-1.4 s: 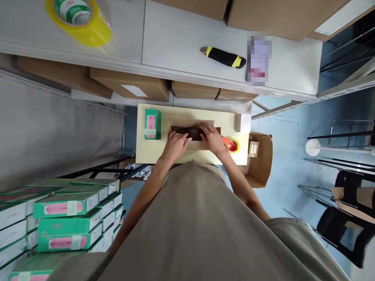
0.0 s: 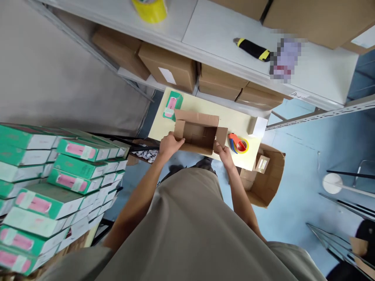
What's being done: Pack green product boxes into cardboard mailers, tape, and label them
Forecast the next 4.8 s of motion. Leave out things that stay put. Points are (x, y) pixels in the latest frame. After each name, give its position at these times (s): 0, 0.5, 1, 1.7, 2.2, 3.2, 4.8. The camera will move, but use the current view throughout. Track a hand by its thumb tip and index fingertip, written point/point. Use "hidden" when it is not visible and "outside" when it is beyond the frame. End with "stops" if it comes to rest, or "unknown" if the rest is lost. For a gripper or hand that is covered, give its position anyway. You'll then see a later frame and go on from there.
brown cardboard mailer box: (198, 134) (85, 175) outside outside (38, 172) (10, 183) hidden
left hand: (182, 139)/(175, 136) (48, 207)/(71, 205) outside outside outside outside outside
right hand: (215, 142)/(212, 145) (115, 167)/(131, 156) unknown

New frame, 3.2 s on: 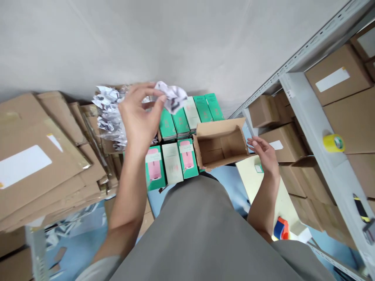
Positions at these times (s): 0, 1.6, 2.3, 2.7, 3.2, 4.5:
brown cardboard mailer box: (221, 144) hidden (224, 142) (224, 144) (226, 144) (236, 152)
crumpled paper wad: (172, 97) hidden (217, 151) (214, 151) (212, 152) (250, 157)
crumpled paper wad: hidden (157, 123) (219, 146) (220, 149) (219, 150) (249, 158)
crumpled paper wad: hidden hidden hidden (150, 135) (147, 133) (252, 158)
left hand: (166, 98)/(165, 97) (152, 134)/(150, 136) (210, 141)/(211, 138) (152, 139)/(147, 137) (155, 129)/(153, 130) (217, 159)/(210, 160)

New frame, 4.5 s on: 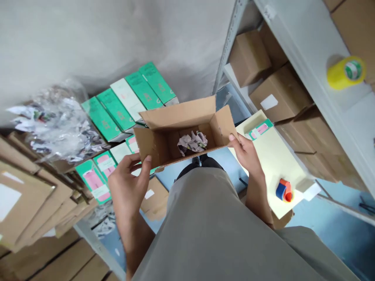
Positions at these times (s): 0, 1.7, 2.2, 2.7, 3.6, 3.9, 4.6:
brown cardboard mailer box: (185, 137) (277, 160) (275, 161) (283, 161) (276, 161) (276, 161) (285, 166)
green product box with pink picture: (259, 130) (259, 130) (259, 130) (263, 128) (275, 162) (274, 162) (276, 166)
crumpled paper wad: (184, 144) (283, 160) (283, 159) (283, 159) hidden hidden hidden
crumpled paper wad: (194, 143) hidden (277, 161) (283, 162) hidden hidden hidden
crumpled paper wad: (201, 140) hidden (280, 164) (287, 167) hidden hidden hidden
left hand: (149, 157)/(145, 159) (275, 158)/(280, 157) (269, 136)/(271, 128) (264, 137)/(261, 133) (267, 155)/(276, 156) (265, 156)/(273, 154) (268, 152)/(266, 153)
right hand: (229, 135)/(225, 141) (273, 159)/(272, 157) (272, 166)/(267, 164) (284, 172)/(281, 168) (280, 176)/(285, 169) (283, 175)/(282, 169) (294, 185)/(290, 187)

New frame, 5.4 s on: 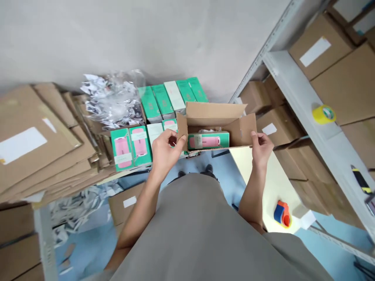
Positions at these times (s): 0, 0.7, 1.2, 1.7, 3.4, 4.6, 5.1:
brown cardboard mailer box: (216, 129) (202, 115) (205, 121) (207, 124) (204, 120) stops
green product box with pink picture: (209, 140) (198, 127) (200, 132) (201, 135) (199, 130) stops
crumpled paper wad: (94, 84) (94, 84) (94, 84) (93, 79) (85, 63) (186, 134) (186, 134)
left hand: (184, 137)/(178, 142) (169, 123)/(167, 128) (126, 113)/(108, 103) (104, 84)/(87, 76) (87, 66)/(89, 63) (88, 80)/(66, 70) (110, 86)/(93, 84)
right hand: (254, 130)/(252, 139) (234, 113)/(231, 118) unknown

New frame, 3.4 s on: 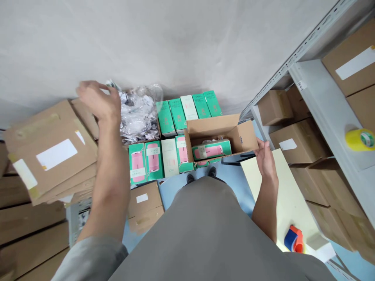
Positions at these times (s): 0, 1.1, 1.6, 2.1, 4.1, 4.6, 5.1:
brown cardboard mailer box: (218, 140) (217, 139) (215, 141) (216, 140) (295, 198) (305, 202) (301, 200)
green product box with pink picture: (212, 150) (212, 150) (212, 151) (212, 150) (279, 198) (293, 201) (293, 202)
crumpled paper wad: (111, 86) (199, 154) (199, 154) (199, 154) (270, 189) (289, 193) hidden
crumpled paper wad: hidden (117, 99) (120, 98) hidden (280, 199) (293, 202) (291, 201)
left hand: (113, 88)/(114, 85) (113, 97)/(95, 88) (131, 100)/(117, 99) unknown
right hand: (267, 141)/(249, 134) (248, 140)/(246, 133) (246, 141)/(245, 134) (249, 143)/(247, 136) (321, 233)/(302, 230) (320, 228)/(303, 221) (297, 217)/(294, 214)

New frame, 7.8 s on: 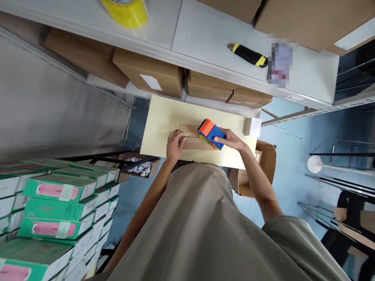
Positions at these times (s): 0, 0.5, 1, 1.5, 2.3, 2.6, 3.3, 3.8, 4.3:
orange and blue tape dispenser: (212, 134) (201, 136) (198, 137) (203, 137) (199, 135) (203, 136) (242, 139) (233, 137) (233, 141)
left hand: (184, 138)/(185, 134) (183, 128)/(188, 136) (185, 132)/(185, 132) (172, 132)/(173, 134) (182, 132)/(179, 134) (182, 133)/(179, 135) (181, 133)/(177, 135) (181, 132)/(178, 133) (190, 136)/(181, 133)
right hand: (213, 139)/(214, 139) (202, 143)/(207, 139) (199, 145)/(203, 141) (199, 142)/(210, 142) (195, 142)/(207, 140) (196, 143)/(207, 141) (232, 146)/(242, 143) (226, 141)/(231, 139) (218, 137)/(226, 135)

